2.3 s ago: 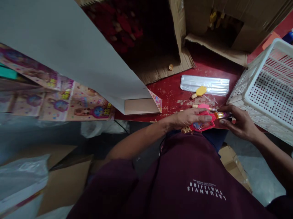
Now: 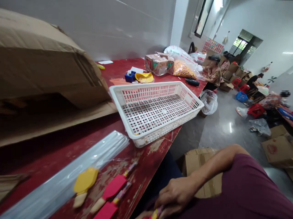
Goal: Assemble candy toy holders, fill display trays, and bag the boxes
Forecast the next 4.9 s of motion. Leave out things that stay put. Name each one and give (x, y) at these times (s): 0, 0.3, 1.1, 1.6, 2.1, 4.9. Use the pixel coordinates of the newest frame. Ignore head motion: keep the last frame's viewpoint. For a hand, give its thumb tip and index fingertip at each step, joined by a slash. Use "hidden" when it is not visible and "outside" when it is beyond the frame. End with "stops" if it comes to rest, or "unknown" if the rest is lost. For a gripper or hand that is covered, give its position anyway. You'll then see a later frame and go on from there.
red candy toy holder: hidden hidden (138, 209) (131, 215) outside outside
candy tube with yellow cap: (157, 212) (153, 209) (161, 185) (158, 185) (159, 195) (87, 198)
right hand: outside/(155, 212) outside/(151, 208) (147, 205)/(148, 196) (143, 207)/(134, 206) (135, 215)/(153, 208) (169, 114)/(171, 115)

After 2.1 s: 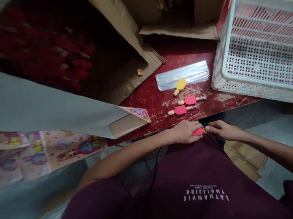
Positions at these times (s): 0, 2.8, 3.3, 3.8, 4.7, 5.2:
red candy toy holder: (198, 132) (172, 102) stops
red candy toy holder: hidden hidden (166, 81) (166, 84) (196, 114) (198, 122)
red candy toy holder: hidden hidden hidden (166, 82) (166, 90) (166, 90)
candy tube with yellow cap: (206, 130) (180, 95) stops
candy tube with yellow cap: hidden (211, 86) (219, 78) (246, 45) (213, 110) (205, 122)
candy tube with yellow cap: hidden (266, 83) (266, 75) (266, 57) hidden hidden
right hand: (204, 127)/(208, 134) (263, 77)/(262, 80) (220, 81)/(222, 81) (253, 32)/(240, 38) (213, 115)/(208, 108) (220, 127)/(215, 122)

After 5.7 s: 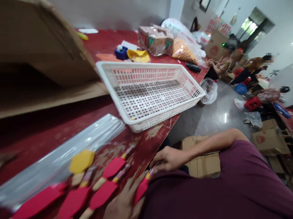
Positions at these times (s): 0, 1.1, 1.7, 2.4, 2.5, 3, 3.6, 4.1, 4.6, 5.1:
red candy toy holder: (141, 190) (149, 183) (144, 188) (141, 183) (139, 184) (134, 189) (142, 188) (136, 188) (129, 193) (127, 191)
candy tube with yellow cap: (150, 173) (156, 172) (152, 172) (151, 171) (148, 171) (146, 175) (151, 175) (146, 175) (141, 181) (138, 179)
left hand: (140, 189)/(147, 170) (159, 179)/(158, 172) (147, 187)/(147, 172) (141, 184)/(142, 171) (140, 184)/(141, 172) (145, 184)/(144, 176) (146, 186)/(145, 177) (144, 186)/(142, 177) (143, 189)/(141, 189) (141, 188)/(139, 187)
right hand: (152, 174)/(150, 169) (164, 172)/(157, 166) (143, 184)/(147, 180) (138, 177)/(152, 175) (135, 180)/(151, 176) (148, 179)/(135, 183) (138, 185)/(149, 181) (141, 183)/(141, 180) (141, 185)/(138, 182) (138, 183)/(137, 178)

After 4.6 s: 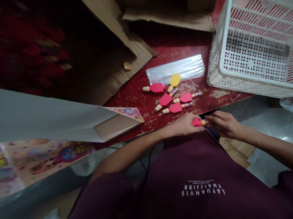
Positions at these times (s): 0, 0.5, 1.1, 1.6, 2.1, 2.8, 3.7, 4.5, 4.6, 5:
red candy toy holder: (197, 122) (194, 120) (189, 91) (190, 84) stops
red candy toy holder: (157, 88) (157, 88) (160, 87) (162, 91) (189, 111) (194, 120) (193, 122) (189, 121) (181, 120) (186, 89)
candy tube with yellow cap: (206, 122) (203, 119) (201, 89) (202, 86) stops
candy tube with yellow cap: hidden hidden hidden (213, 95) (203, 102) (203, 117) (201, 121) (198, 118) (191, 118) (195, 99)
cardboard display tray with tall white back: (69, 120) (69, 120) (69, 120) (69, 120) (69, 120) (69, 120) (69, 120) (69, 120) (69, 120) outside
left hand: (204, 129)/(200, 127) (201, 126)/(198, 124) (164, 93)/(162, 79) (170, 96)/(162, 85) (198, 118)/(193, 103) (198, 127)/(195, 114) (201, 132)/(195, 123) (195, 130)/(193, 112) (185, 125)/(181, 110) (134, 125)/(125, 123)
right hand: (208, 125)/(204, 121) (205, 122)/(202, 118) (200, 92)/(200, 89) (215, 81)/(208, 90) (206, 101)/(201, 101) (203, 122)/(201, 118) (202, 125)/(202, 122) (194, 121)/(198, 122) (189, 117)/(196, 120) (193, 93)/(195, 103)

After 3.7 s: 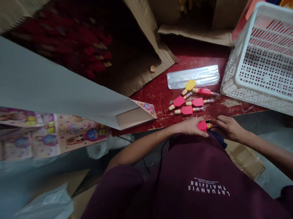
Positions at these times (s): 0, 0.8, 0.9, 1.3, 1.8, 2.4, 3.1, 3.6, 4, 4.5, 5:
red candy toy holder: (179, 102) (179, 102) (179, 102) (179, 102) (179, 100) (179, 114) (112, 117) (120, 115) (122, 116) (118, 110) (113, 109)
red candy toy holder: (202, 126) (196, 124) (188, 122) (196, 95) (191, 104) (183, 119) (149, 117) (144, 108) (144, 102) (141, 102) (114, 115)
candy tube with yellow cap: (188, 95) (188, 95) (188, 95) (188, 95) (186, 94) (187, 108) hidden hidden hidden hidden hidden
candy tube with yellow cap: (211, 125) (208, 123) (202, 121) (207, 105) hidden hidden hidden hidden hidden hidden hidden
cardboard display tray with tall white back: (78, 91) (78, 91) (78, 91) (34, 83) (78, 78) stops
left hand: (209, 136)/(204, 127) (203, 133)/(203, 116) (195, 127)/(193, 113) (149, 120)/(142, 116) (176, 109)/(174, 100) (176, 119)/(177, 113) (118, 120)/(110, 118) (122, 117)/(115, 114) (123, 118)/(118, 115) (115, 111)/(108, 105) (113, 116)/(103, 107)
right hand: (211, 129)/(212, 127) (204, 124)/(207, 126) (200, 120)/(205, 124) (207, 99)/(206, 108) unknown

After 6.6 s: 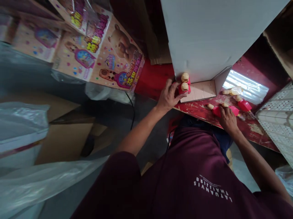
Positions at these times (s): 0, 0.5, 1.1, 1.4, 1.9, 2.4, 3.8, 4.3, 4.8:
red candy toy holder: (234, 111) (234, 111) (234, 111) (234, 111) (234, 111) (234, 111) hidden (216, 81) (218, 80)
red candy toy holder: (217, 111) (209, 108) (194, 102) (191, 108) (187, 100) stops
red candy toy holder: (244, 106) (244, 106) (244, 106) (244, 106) (244, 106) (242, 105) (239, 118) (229, 99) (221, 93)
candy tube with yellow cap: (251, 114) (251, 114) (251, 114) (251, 114) (251, 114) hidden (230, 127) hidden hidden
left hand: (186, 99)/(180, 83) (186, 96)/(183, 85) (185, 94)/(184, 85) (184, 94)/(184, 85) (183, 94)/(183, 86) (212, 118)/(216, 111) unknown

